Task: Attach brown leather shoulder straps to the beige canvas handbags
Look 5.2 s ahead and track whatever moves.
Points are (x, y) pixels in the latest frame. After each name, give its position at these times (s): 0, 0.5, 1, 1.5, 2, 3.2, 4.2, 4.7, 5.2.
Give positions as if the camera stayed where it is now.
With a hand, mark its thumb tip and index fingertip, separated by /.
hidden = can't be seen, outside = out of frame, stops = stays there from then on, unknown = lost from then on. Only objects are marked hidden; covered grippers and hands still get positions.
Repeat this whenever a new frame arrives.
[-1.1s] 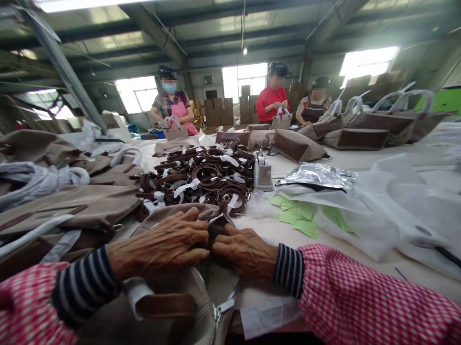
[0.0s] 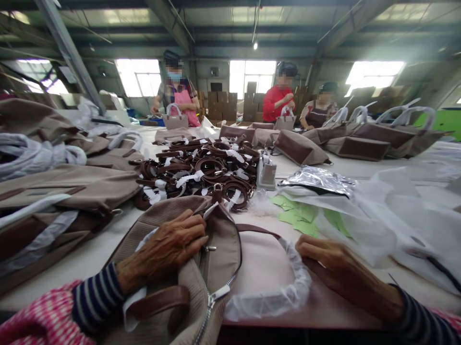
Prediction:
beige canvas handbag: (180, 278) (180, 277) (175, 293) (171, 302) (177, 278) (176, 265) (173, 275) (171, 292) (168, 296)
green paper tag: hidden hidden hidden hidden hidden (283, 202) (284, 212) (211, 232) hidden
thin white plastic tag string: hidden hidden hidden (262, 286) hidden hidden (332, 258) (239, 287) (217, 277)
left hand: (205, 236)/(203, 249) (205, 237)/(201, 250) (202, 236)/(200, 245) (206, 248)/(204, 245) (201, 245)/(199, 245) (204, 238)/(198, 243) (201, 236)/(197, 242) (195, 241)/(199, 244) (205, 234)/(204, 246)
right hand: (300, 253)/(305, 270) (277, 218)/(286, 228) (280, 218)/(292, 228) (221, 250)/(225, 256) (257, 209)/(251, 212) (286, 218)/(287, 222) (282, 206)/(289, 216) (214, 231)/(220, 236) (210, 229)/(207, 233)

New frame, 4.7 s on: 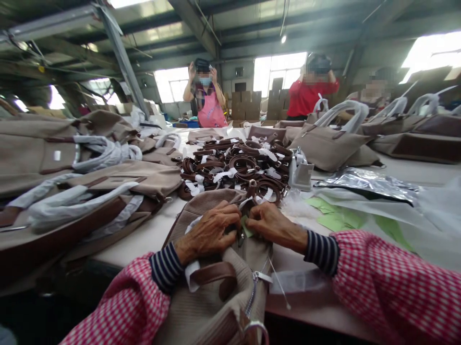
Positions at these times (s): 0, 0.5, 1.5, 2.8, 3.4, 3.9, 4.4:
beige canvas handbag: (216, 273) (214, 275) (206, 288) (219, 280) (213, 281) (213, 289) (215, 289)
thin white plastic tag string: (278, 281) (254, 268) hidden hidden hidden hidden hidden
left hand: (234, 232)/(238, 235) (244, 226)/(243, 237) (237, 240)/(239, 239) (243, 239)/(242, 238) (237, 226)/(238, 231) stops
right hand: (250, 225)/(256, 230) (245, 223)/(244, 226) (255, 233)/(255, 224) (256, 222)/(258, 223) (252, 236)/(256, 239) (247, 238)/(249, 245) (246, 239)/(250, 246)

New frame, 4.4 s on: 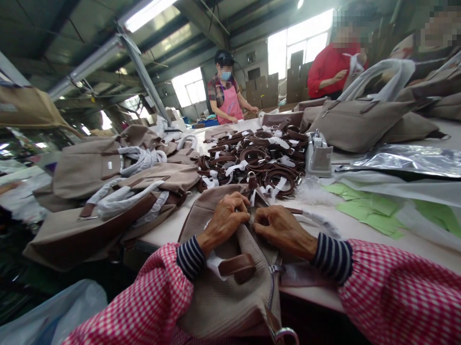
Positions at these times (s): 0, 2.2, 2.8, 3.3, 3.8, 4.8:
beige canvas handbag: (229, 266) (230, 222) (230, 257) (235, 273) (229, 277) (232, 268)
right hand: (258, 225)/(261, 232) (246, 230)/(248, 227) (256, 226)/(254, 228) (257, 216)/(253, 221) (251, 221)/(251, 223) (253, 221)/(253, 225)

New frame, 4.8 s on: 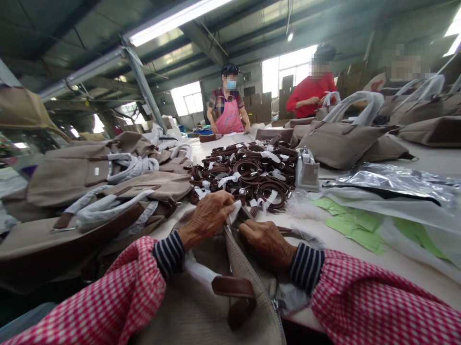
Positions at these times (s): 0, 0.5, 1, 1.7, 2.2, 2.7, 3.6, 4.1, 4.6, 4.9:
beige canvas handbag: (220, 287) (219, 296) (211, 297) (221, 308) (218, 304) (219, 282) (227, 270) (228, 265) (220, 262) (220, 263)
left hand: (232, 206)/(233, 210) (232, 210)/(239, 209) (225, 223)/(236, 221) (227, 226)/(238, 222) (229, 227)/(236, 224) (233, 216)/(233, 221) (242, 224)/(240, 228) (244, 225)/(240, 231) (237, 225)/(234, 231) (235, 224)/(233, 229)
right hand: (244, 235)/(244, 239) (246, 227)/(245, 230) (243, 225)/(243, 230) (238, 232)/(244, 242) (239, 231)/(246, 243) (239, 227)/(240, 230) (239, 224)/(240, 228) (242, 220)/(245, 224) (250, 204)/(253, 203) (251, 204)/(248, 194)

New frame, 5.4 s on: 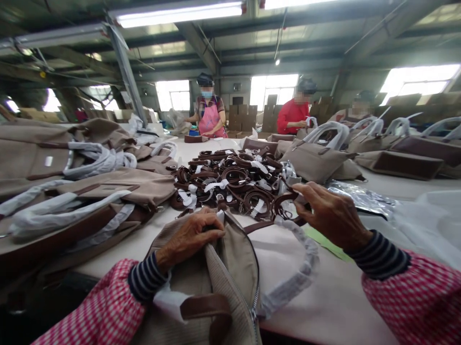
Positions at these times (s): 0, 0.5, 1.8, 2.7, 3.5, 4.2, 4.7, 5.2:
beige canvas handbag: (205, 285) (199, 296) (204, 294) (205, 298) (206, 299) (204, 293) (203, 296) (202, 296)
coiled brown leather strap: (290, 205) (279, 270) (283, 265) (277, 269) (277, 282) (273, 283) stops
left hand: (224, 232)/(222, 237) (229, 231)/(225, 238) (230, 232)/(228, 237) (229, 232)/(230, 237) (229, 233)/(230, 236) (232, 225)/(232, 232) stops
right hand: (302, 199)/(293, 191) (281, 249)/(274, 245) (264, 207)/(266, 214) (253, 207)/(259, 212) (248, 221)/(246, 214) (236, 219)/(241, 222) (233, 220)/(235, 227) (232, 220)/(235, 228)

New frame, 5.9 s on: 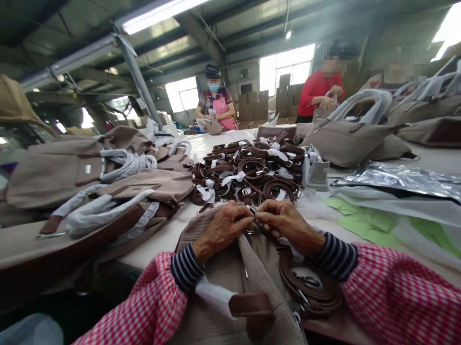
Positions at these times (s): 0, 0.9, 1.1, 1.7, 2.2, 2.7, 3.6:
beige canvas handbag: (234, 283) (238, 289) (237, 286) (234, 288) (236, 315) (231, 319) (215, 312)
coiled brown leather strap: (308, 281) (312, 286) (311, 284) (310, 279) (315, 278) (312, 272) (257, 251)
left hand: (253, 218)/(253, 225) (254, 216)/(253, 226) (255, 217)/(254, 226) (255, 216)/(255, 225) (264, 291)/(272, 295) (238, 260)/(242, 280) (228, 258)/(234, 267)
right hand: (254, 214)/(259, 219) (258, 217)/(262, 220) (257, 216)/(261, 220) (256, 216)/(261, 220) (339, 306)/(317, 296) (332, 310)/(323, 298) (272, 269)/(276, 269)

